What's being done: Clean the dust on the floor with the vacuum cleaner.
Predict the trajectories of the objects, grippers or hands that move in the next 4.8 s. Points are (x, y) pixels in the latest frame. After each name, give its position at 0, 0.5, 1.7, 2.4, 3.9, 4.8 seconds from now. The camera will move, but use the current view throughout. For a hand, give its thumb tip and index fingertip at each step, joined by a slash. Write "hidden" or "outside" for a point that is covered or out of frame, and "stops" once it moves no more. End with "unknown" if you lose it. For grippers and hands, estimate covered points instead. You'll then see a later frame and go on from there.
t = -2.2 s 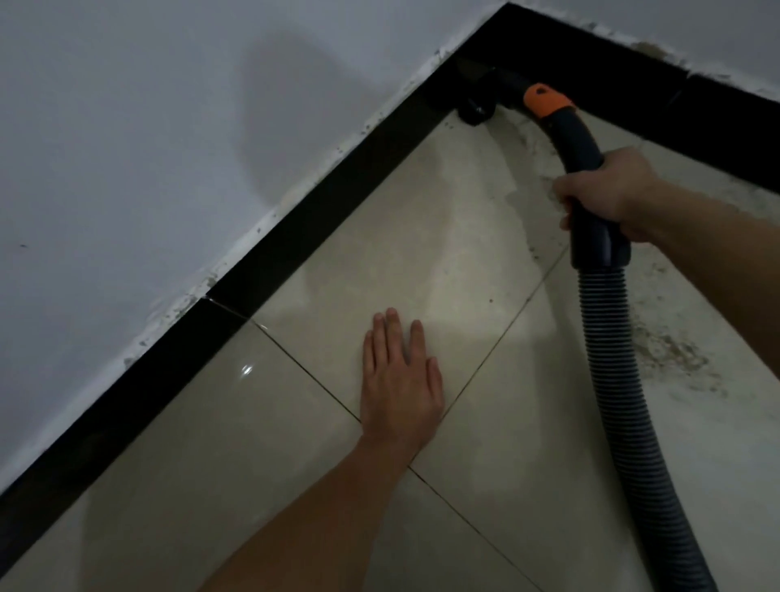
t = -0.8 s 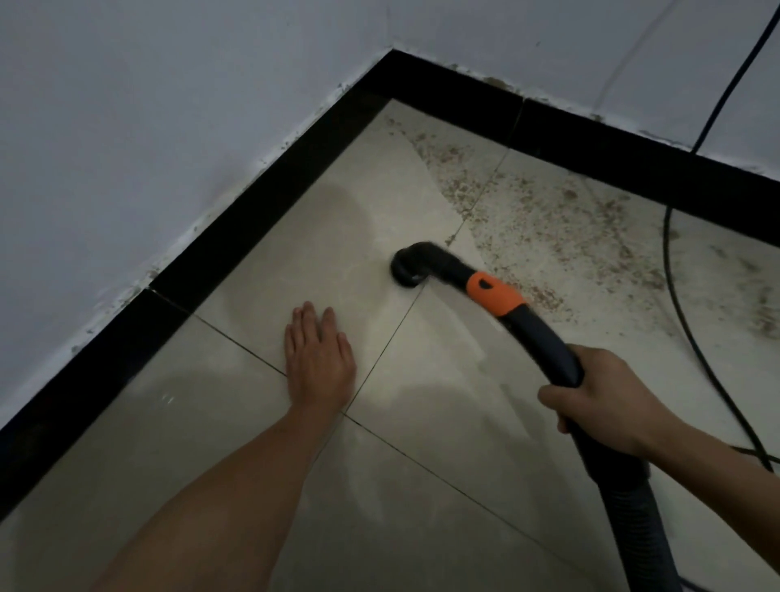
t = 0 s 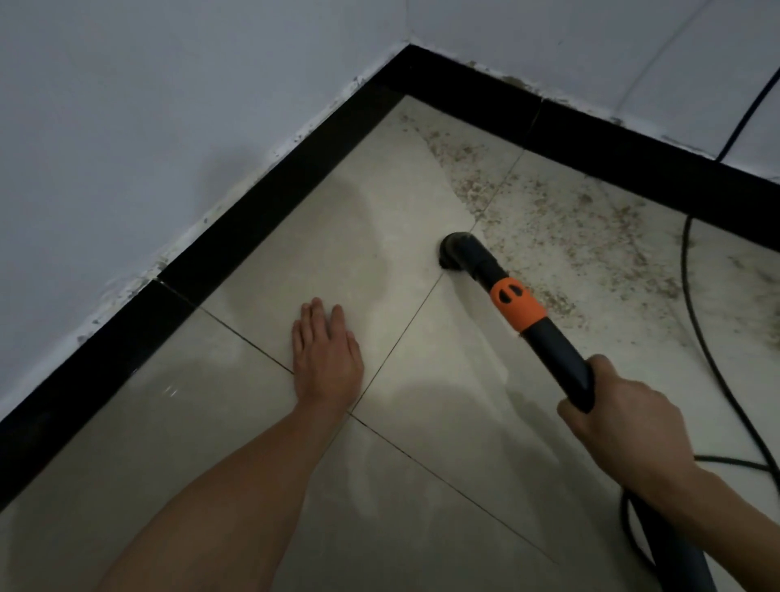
black vacuum hose with orange-collared handle and brush nozzle: (557, 352) (546, 341) (444, 232) (701, 526) (654, 362) (572, 279)
left hand: (345, 335)/(331, 308) (345, 334)/(332, 308) (336, 340)/(319, 316) (399, 351)/(392, 329) (394, 341)/(387, 315) (388, 321)/(376, 295)
right hand: (564, 403)/(589, 388) (549, 400)/(563, 382) (449, 278)/(458, 266) outside (632, 413)/(650, 410) (564, 325)/(575, 317)

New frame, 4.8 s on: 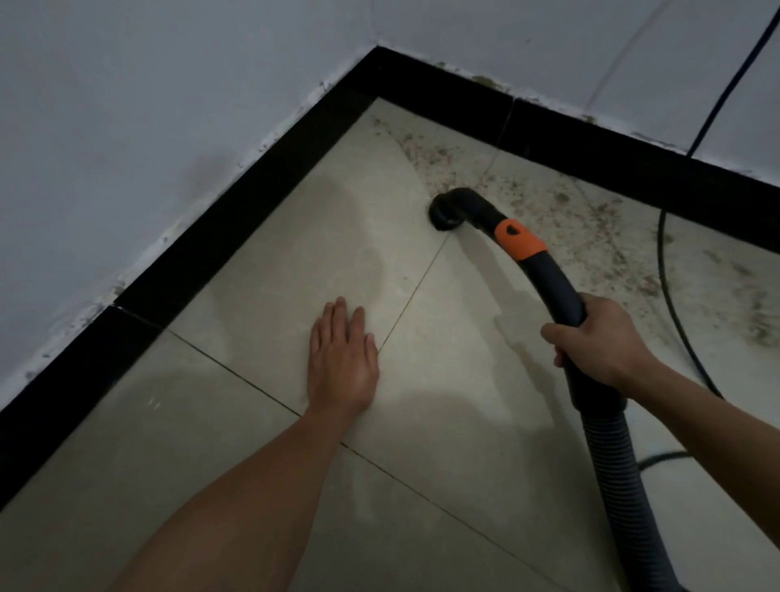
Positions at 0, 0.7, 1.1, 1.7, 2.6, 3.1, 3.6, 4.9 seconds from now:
black vacuum hose with orange-collared handle and brush nozzle: (552, 284) (528, 220) (518, 198) (460, 159) (470, 165) (464, 168) (430, 138) (496, 186)
left hand: (367, 334)/(354, 307) (366, 333)/(355, 308) (369, 333)/(356, 307) (351, 270)/(341, 250) (353, 272)/(343, 250) (344, 311)/(343, 272) (319, 301)/(320, 266) (391, 267)/(384, 240)
right hand: (546, 332)/(557, 323) (517, 265)/(527, 263) (507, 239)/(518, 238) (451, 196)/(462, 191) (475, 200)/(492, 185) (461, 198)/(485, 196) (431, 178)/(452, 166) (493, 217)/(515, 205)

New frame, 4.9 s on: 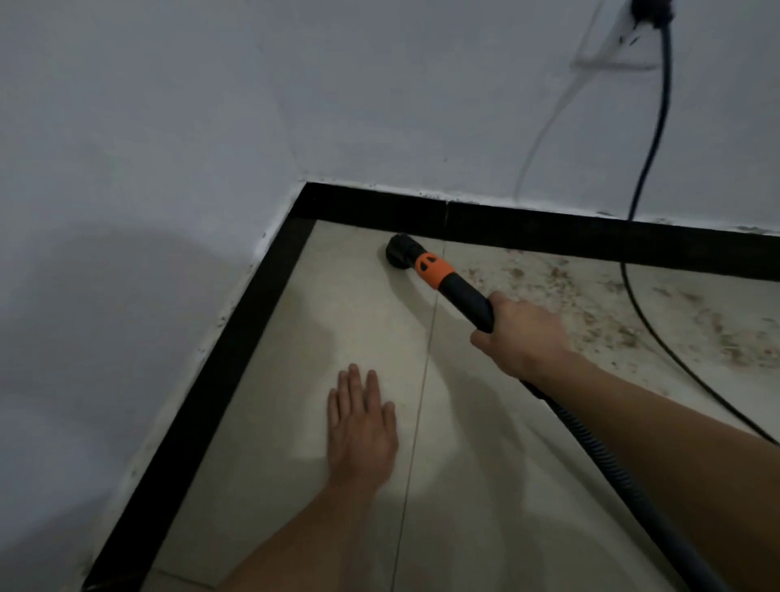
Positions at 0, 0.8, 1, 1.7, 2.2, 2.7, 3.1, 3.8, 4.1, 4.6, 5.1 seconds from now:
black vacuum hose with orange-collared handle and brush nozzle: (467, 299) (587, 311) (531, 314) (662, 336) (479, 313) (586, 357) (557, 335) (633, 400) outside outside outside
left hand: (387, 400)/(369, 370) (389, 404)/(369, 375) (387, 405)/(368, 377) (390, 406)/(369, 381) (388, 403)/(368, 379) (388, 408)/(368, 381) (387, 406)/(367, 379) (384, 401)/(370, 382) (490, 323)/(472, 306) (472, 396)/(458, 366) (474, 398)/(461, 363)
right hand: (474, 329)/(490, 313) (588, 346)/(609, 332) (530, 349)/(550, 335) (663, 374)/(692, 364) (483, 349)/(497, 334) (584, 403)/(594, 394) (552, 380)/(560, 373) (641, 451)/(651, 434) outside outside outside

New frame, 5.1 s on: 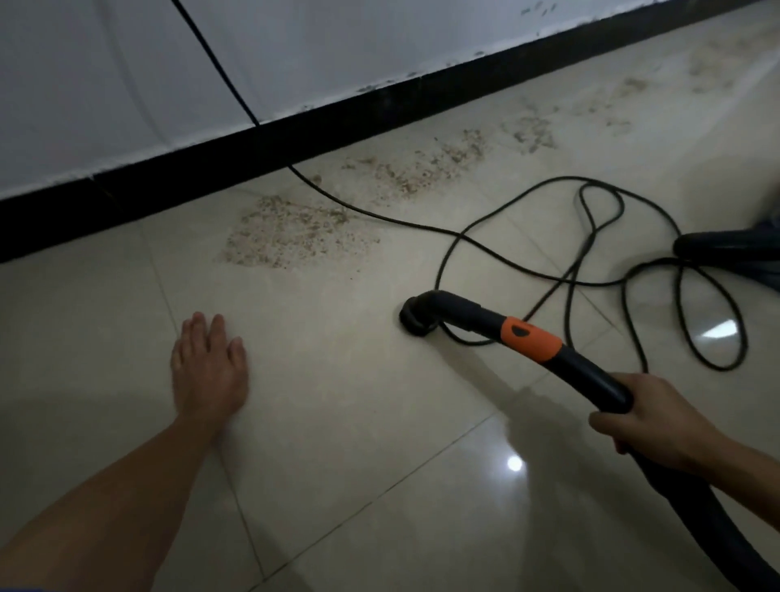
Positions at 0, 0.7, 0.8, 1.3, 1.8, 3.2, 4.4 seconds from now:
black vacuum hose with orange-collared handle and brush nozzle: (590, 378) (484, 309) (473, 304) (422, 323) (348, 285) (345, 259) (409, 270)
right hand: (590, 426)/(586, 401) (481, 349)/(488, 337) (469, 346)/(476, 334) (429, 366)/(431, 352) (356, 323)/(362, 312) (349, 294)/(356, 285) (416, 308)/(422, 301)

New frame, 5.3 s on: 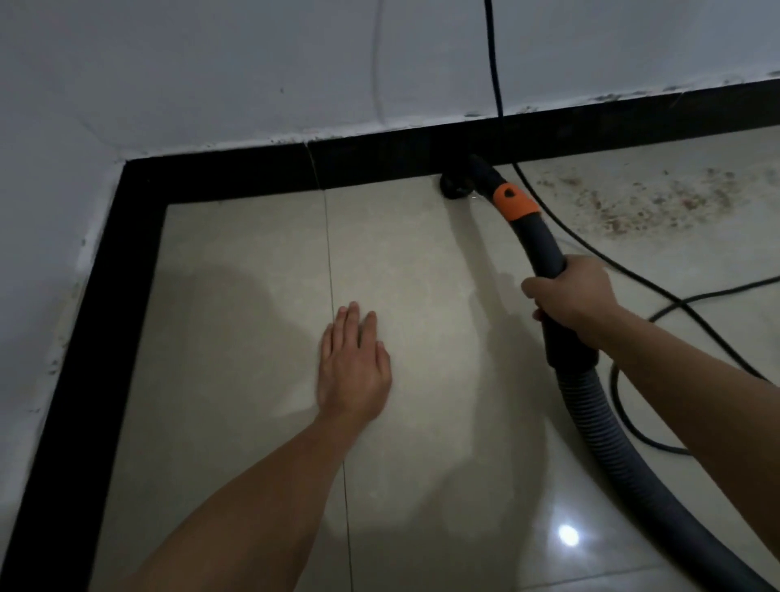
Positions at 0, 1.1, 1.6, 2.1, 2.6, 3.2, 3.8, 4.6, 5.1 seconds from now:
black vacuum hose with orange-collared handle and brush nozzle: (540, 244) (614, 267) (572, 246) outside outside (768, 380) (732, 357) (656, 230) (630, 249)
left hand: (376, 345)/(368, 318) (375, 345)/(365, 321) (377, 348)/(369, 321) (384, 349)/(367, 330) (440, 351)/(422, 326) (442, 349)/(422, 325) (458, 255)/(434, 234) (463, 258)/(435, 245) (460, 257)/(432, 244)
right hand: (525, 288)/(538, 281) (592, 312)/(607, 309) (564, 292)/(579, 279) (768, 493)/outside outside (734, 427)/(750, 424) (699, 397)/(719, 389) (641, 267)/(656, 261) (625, 280)/(643, 272)

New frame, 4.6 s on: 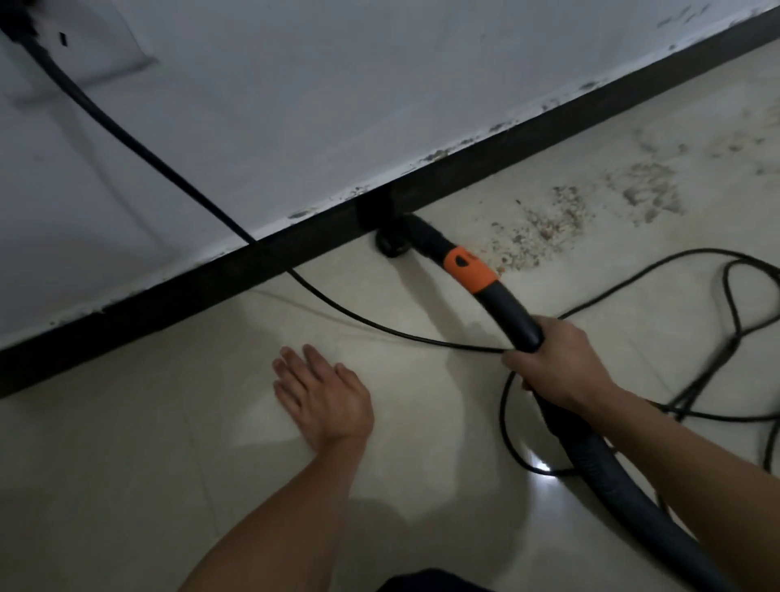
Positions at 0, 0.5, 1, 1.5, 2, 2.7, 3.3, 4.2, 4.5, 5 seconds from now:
black vacuum hose with orange-collared handle and brush nozzle: (511, 314) (494, 336) (612, 393) (529, 310) (523, 309) (568, 310) (553, 312) (575, 276) (597, 278) (653, 363)
right hand: (506, 358)/(518, 349) (497, 372)/(510, 359) (598, 437)/(607, 411) (522, 348)/(535, 339) (519, 348)/(532, 338) (557, 348)/(569, 341) (541, 355)/(551, 350) (553, 319)/(566, 309) (583, 321)/(601, 314) (634, 406)/(657, 398)

